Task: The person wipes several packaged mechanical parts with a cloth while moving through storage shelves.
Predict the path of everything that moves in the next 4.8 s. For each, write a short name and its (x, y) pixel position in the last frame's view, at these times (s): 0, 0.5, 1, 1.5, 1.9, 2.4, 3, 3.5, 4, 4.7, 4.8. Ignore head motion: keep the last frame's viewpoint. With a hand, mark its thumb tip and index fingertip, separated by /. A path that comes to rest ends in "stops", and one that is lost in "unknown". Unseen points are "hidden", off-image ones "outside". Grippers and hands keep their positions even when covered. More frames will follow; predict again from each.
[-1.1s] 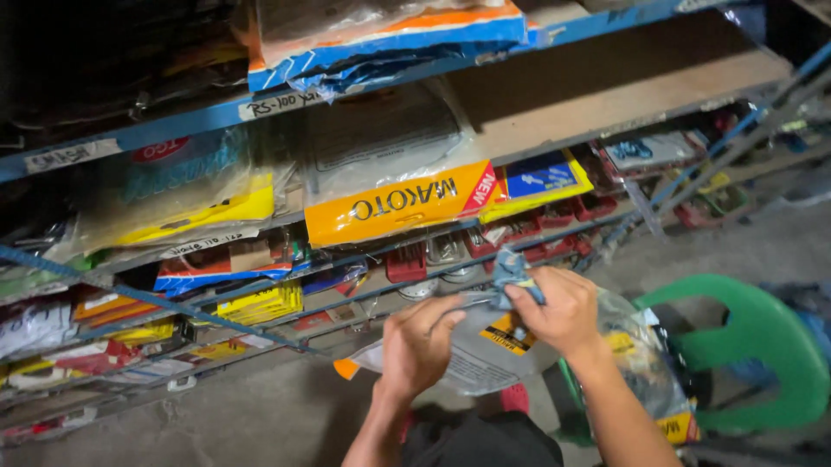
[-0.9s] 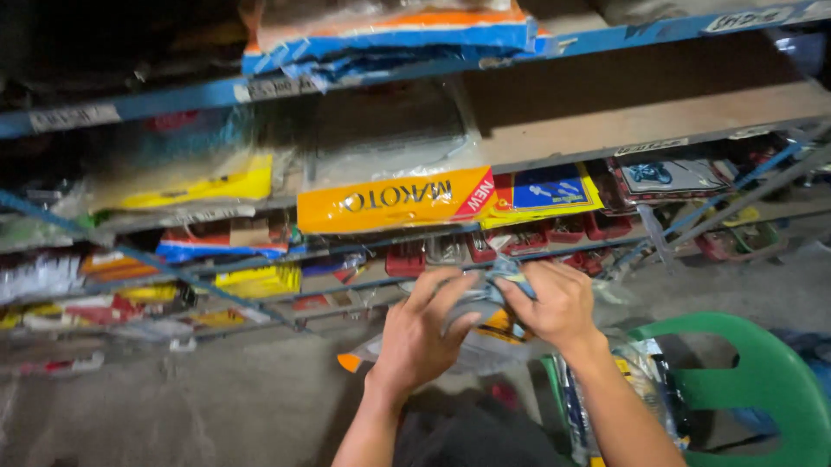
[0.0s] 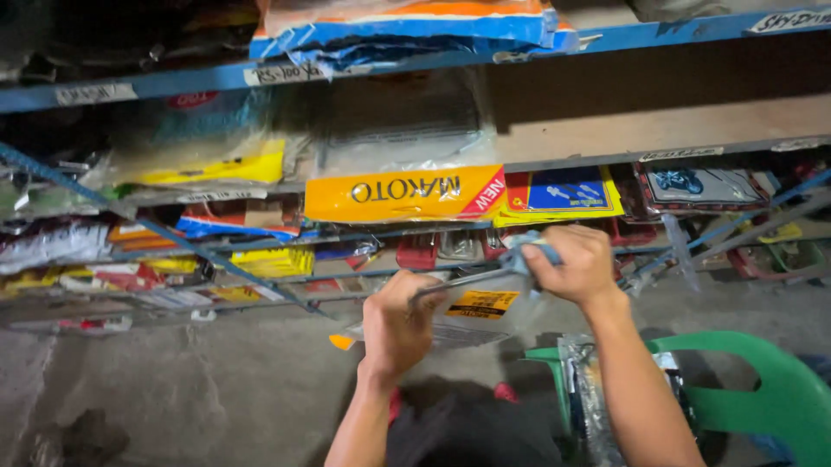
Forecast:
clear plastic Makoto parts package with orange label: (465, 309) (469, 278) (512, 302) (564, 331) (556, 309) (433, 325) (417, 321) (471, 305) (494, 324) (373, 308) (371, 304)
blue wiping cloth: (526, 256) (655, 269) (609, 315) (638, 300) (607, 287) (475, 268) (458, 287) (553, 313) (524, 287) (438, 294) (450, 291)
left hand: (446, 290)/(444, 295) (392, 263)/(386, 258) (464, 288)/(452, 252) (604, 271)/(604, 263) (579, 263)/(580, 269) (460, 271)/(458, 279) (419, 270)/(418, 273) (408, 242)/(417, 250) (472, 268)/(486, 278) (317, 247)/(330, 260) (300, 242)/(310, 252)
right hand: (526, 244)/(546, 253) (704, 287)/(685, 263) (605, 302)/(590, 317) (626, 299)/(622, 301) (586, 287)/(591, 285) (480, 247)/(472, 268) (442, 285)/(455, 290) (543, 308)/(552, 312) (509, 291)/(525, 291) (428, 300)/(438, 293) (439, 300)/(448, 295)

